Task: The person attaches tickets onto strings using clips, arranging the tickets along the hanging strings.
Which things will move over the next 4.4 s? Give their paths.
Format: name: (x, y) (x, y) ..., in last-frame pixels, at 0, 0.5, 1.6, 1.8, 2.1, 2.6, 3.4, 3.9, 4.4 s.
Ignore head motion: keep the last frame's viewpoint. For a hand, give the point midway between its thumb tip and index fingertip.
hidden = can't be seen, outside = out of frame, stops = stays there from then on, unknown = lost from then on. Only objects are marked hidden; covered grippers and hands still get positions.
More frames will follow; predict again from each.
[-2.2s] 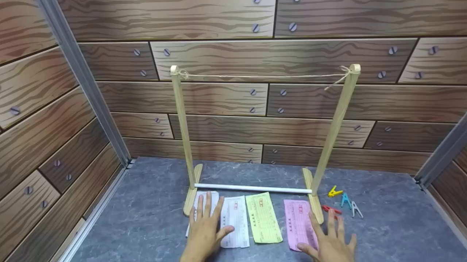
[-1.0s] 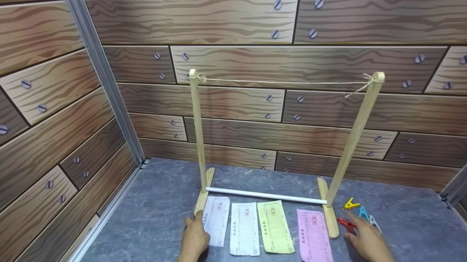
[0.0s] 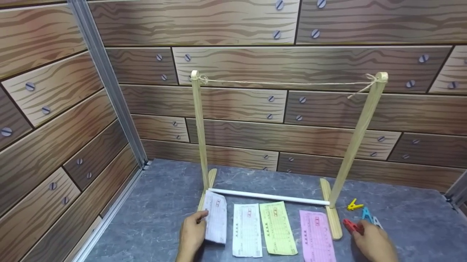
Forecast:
white paper ticket: (215, 217) (214, 216) (214, 214) (215, 212) (215, 206) (218, 195) (215, 174) (220, 158) (219, 140)
red clip: (352, 226) (351, 221) (346, 213) (346, 210) (346, 204) (341, 191) (345, 172) (338, 152) (327, 130)
left hand: (213, 216) (211, 216) (214, 204) (214, 201) (215, 194) (218, 181) (216, 157) (216, 135) (217, 122)
right hand: (357, 231) (358, 215) (352, 207) (350, 204) (350, 199) (348, 186) (351, 167) (343, 147) (331, 127)

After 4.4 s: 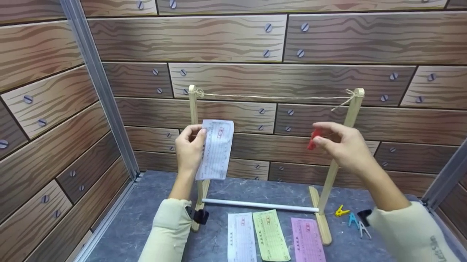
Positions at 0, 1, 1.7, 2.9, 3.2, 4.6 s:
white paper ticket: (216, 149) (217, 126) (218, 123) (218, 122) (217, 122) (214, 122)
red clip: (314, 140) (310, 115) (301, 102) (234, 81) (227, 84) (212, 94)
left hand: (212, 133) (212, 107) (210, 104) (209, 105) (208, 104) (213, 144)
right hand: (317, 136) (311, 111) (303, 98) (241, 80) (232, 82) (235, 142)

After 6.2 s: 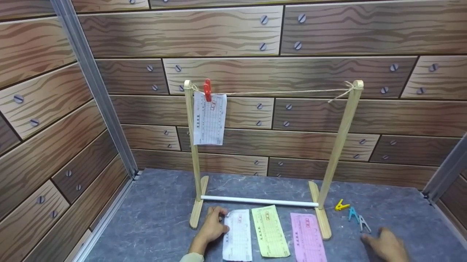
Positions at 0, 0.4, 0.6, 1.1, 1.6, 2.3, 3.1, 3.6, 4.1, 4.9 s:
white paper ticket: (237, 235) (232, 236) (231, 236) (232, 236) (232, 236) (232, 222) (230, 185) (234, 165) (243, 144) (250, 124)
grey clip: (364, 223) (364, 223) (364, 223) (370, 222) (361, 217) (340, 192) (326, 160) (319, 150) (308, 129) (306, 124)
left hand: (234, 222) (230, 221) (230, 219) (231, 222) (232, 219) (230, 201) (228, 164) (231, 145) (239, 123) (243, 95)

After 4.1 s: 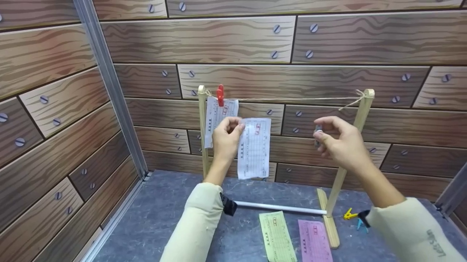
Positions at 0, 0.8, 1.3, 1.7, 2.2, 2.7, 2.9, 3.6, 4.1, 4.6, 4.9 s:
white paper ticket: (254, 148) (261, 129) (261, 129) (259, 129) (257, 130) (253, 131) (255, 130) (260, 129) stops
grey clip: (318, 136) (316, 131) (305, 115) (283, 99) (260, 98) (256, 101) stops
left hand: (250, 128) (254, 101) (255, 107) (254, 109) (254, 109) (254, 110) (254, 110) (250, 113) (257, 157) (268, 211) (270, 220)
right hand: (318, 132) (317, 126) (307, 111) (289, 97) (266, 94) (261, 101) (271, 96) (363, 118) (372, 172) (365, 223) (365, 228)

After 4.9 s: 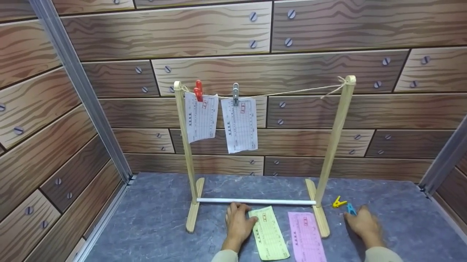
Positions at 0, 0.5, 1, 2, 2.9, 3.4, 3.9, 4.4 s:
green paper ticket: (269, 233) (267, 237) (263, 232) (264, 205) (275, 159) (283, 132) (283, 126) (284, 125)
blue clip: (351, 210) (365, 208) (366, 216) (358, 202) (328, 154) (317, 133) (317, 125) (315, 109)
left hand: (260, 215) (257, 214) (252, 211) (259, 183) (266, 144) (274, 113) (273, 101) (273, 102)
right hand: (354, 215) (369, 215) (374, 217) (367, 194) (332, 150) (320, 130) (321, 121) (318, 106)

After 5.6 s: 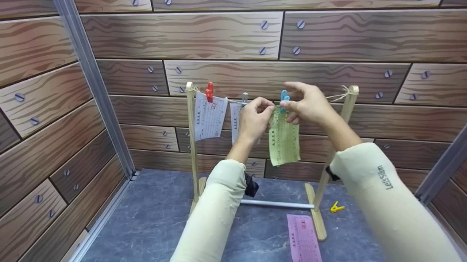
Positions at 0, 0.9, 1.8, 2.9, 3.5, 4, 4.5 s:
pink paper ticket: (304, 239) (304, 239) (304, 239) (300, 256) (289, 245) stops
yellow clip: (336, 208) (336, 208) (336, 208) (342, 214) (342, 214) (348, 213) (361, 221)
left hand: (279, 112) (278, 118) (282, 204) (290, 226) (293, 231) (288, 227) (288, 225)
right hand: (289, 98) (364, 131) (348, 211) (346, 218) (348, 218) (353, 216) (362, 216)

